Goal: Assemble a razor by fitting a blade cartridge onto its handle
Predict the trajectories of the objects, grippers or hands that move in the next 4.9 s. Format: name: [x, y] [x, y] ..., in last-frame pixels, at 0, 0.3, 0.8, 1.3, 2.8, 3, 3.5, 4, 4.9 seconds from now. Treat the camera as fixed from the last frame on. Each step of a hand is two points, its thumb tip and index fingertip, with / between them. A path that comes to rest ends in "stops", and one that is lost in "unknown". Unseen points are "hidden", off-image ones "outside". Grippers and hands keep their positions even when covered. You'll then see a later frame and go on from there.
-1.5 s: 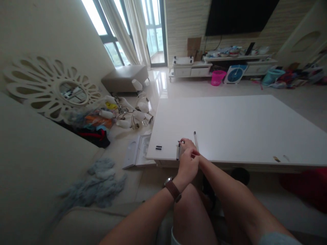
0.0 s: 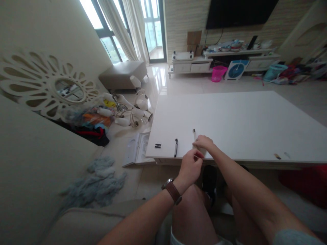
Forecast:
white toothbrush with dark bristles: [196, 139] [192, 142] [212, 137] [210, 139] [232, 137] [229, 136] [230, 137] [224, 136] [218, 143]
left hand: [199, 160]/[203, 159] [198, 158]/[200, 155] [200, 151]/[198, 150] [197, 147]/[195, 146] [195, 144]/[193, 145] [195, 144]/[194, 144] [197, 145]/[196, 145] [190, 144]/[189, 144] [190, 144]/[188, 145]
right hand: [194, 144]/[197, 142] [194, 143]/[194, 145] [198, 133]/[198, 136] [191, 136]/[189, 139] [194, 140]/[194, 140] [193, 140]/[193, 140] [194, 142]/[195, 142] [197, 133]/[193, 136] [196, 139]/[205, 146]

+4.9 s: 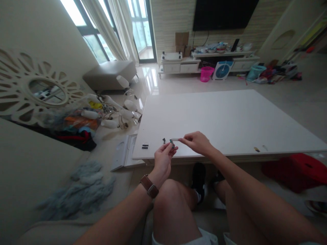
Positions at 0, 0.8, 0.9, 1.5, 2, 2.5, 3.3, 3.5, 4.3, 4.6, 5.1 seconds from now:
razor blade cartridge: [172, 144] [174, 145] [174, 145] [174, 145] [175, 146] [178, 148] [181, 149] [180, 147] [178, 144] stops
white toothbrush with dark bristles: [181, 140] [182, 142] [182, 138] [183, 139] [183, 144] [194, 141] [196, 141] [189, 146] [192, 137] [192, 137] [190, 144]
left hand: [173, 143]/[172, 144] [173, 145]/[173, 145] [173, 146]/[173, 145] [174, 146]/[174, 145] [175, 146]/[175, 145] [179, 149]/[179, 148] [183, 149]/[182, 149] [182, 147]/[180, 147] [179, 146]/[179, 144] stops
right hand: [179, 137]/[188, 144] [179, 140]/[189, 146] [181, 138]/[190, 145] [181, 138]/[192, 145] [181, 140]/[192, 146] [191, 142]/[199, 149] [193, 142]/[198, 147] [189, 142]/[194, 146] [188, 139]/[193, 144] [189, 139]/[193, 143] [188, 145]/[193, 149]

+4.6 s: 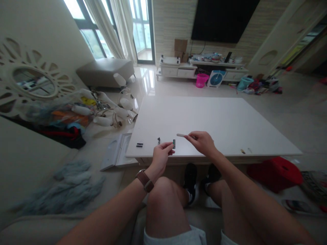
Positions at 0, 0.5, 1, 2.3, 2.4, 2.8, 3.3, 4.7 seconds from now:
white toothbrush with dark bristles: [186, 136] [185, 142] [183, 149] [184, 146] [184, 147] [185, 142] stops
right hand: [184, 138]/[187, 142] [183, 143]/[187, 147] [182, 147]/[187, 151] [182, 146]/[188, 151] [182, 146]/[188, 151] [183, 142]/[187, 147] [181, 144]/[187, 149] [182, 143]/[188, 149]

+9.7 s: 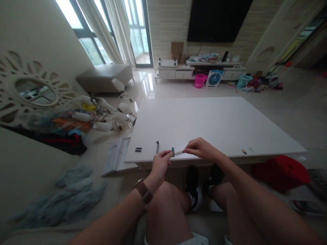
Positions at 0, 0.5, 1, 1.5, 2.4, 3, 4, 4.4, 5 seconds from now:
white toothbrush with dark bristles: [184, 151] [181, 155] [184, 149] [184, 144] [183, 145] [182, 147] [184, 145] [183, 147] [183, 150]

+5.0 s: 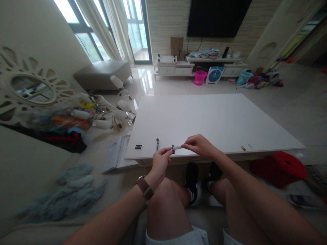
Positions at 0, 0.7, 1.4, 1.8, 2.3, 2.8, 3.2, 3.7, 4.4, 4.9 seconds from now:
white toothbrush with dark bristles: [183, 146] [183, 145] [182, 145] [183, 142] [183, 145] [183, 142] [185, 140] [181, 148] [182, 146] [184, 142]
right hand: [181, 148]/[184, 151] [182, 144]/[185, 148] stops

